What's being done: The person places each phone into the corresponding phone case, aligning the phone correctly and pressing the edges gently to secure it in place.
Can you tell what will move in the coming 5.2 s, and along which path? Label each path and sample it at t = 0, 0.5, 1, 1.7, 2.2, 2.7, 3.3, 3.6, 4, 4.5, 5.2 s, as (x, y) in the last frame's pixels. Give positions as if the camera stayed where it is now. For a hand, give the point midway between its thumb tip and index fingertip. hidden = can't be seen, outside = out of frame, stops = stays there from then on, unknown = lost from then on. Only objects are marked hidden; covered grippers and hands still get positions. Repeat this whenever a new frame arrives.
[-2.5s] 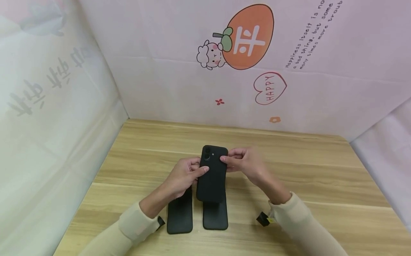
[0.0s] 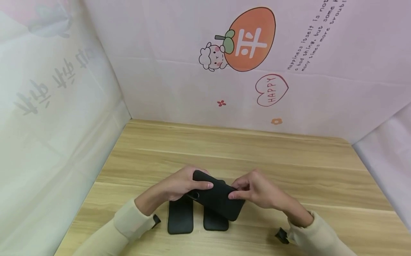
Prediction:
phone in black case: (216, 195) (214, 181) (212, 176) (210, 173) (208, 170) (208, 171) (209, 174) (210, 176) (213, 188) (213, 187) (208, 157)
left hand: (217, 186) (213, 173) (209, 170) (207, 163) (206, 162) (206, 161) (207, 164) (208, 169) (214, 179) (213, 176) (204, 155)
right hand: (233, 197) (237, 178) (236, 173) (235, 175) (229, 181) (231, 184) (230, 188) (232, 181) (223, 184) (219, 184) (219, 159)

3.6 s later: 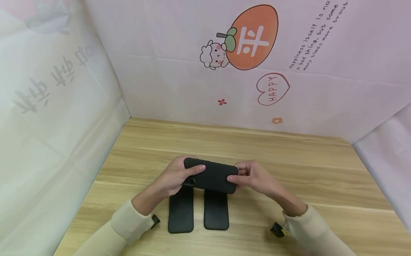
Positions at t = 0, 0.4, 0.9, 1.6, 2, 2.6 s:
phone in black case: (211, 176) (214, 187) (214, 186) (209, 157) (206, 154) (206, 155)
left hand: (209, 168) (215, 179) (214, 175) (205, 154) (203, 150) (204, 153)
right hand: (233, 181) (224, 184) (220, 184) (219, 159) (216, 156) (215, 157)

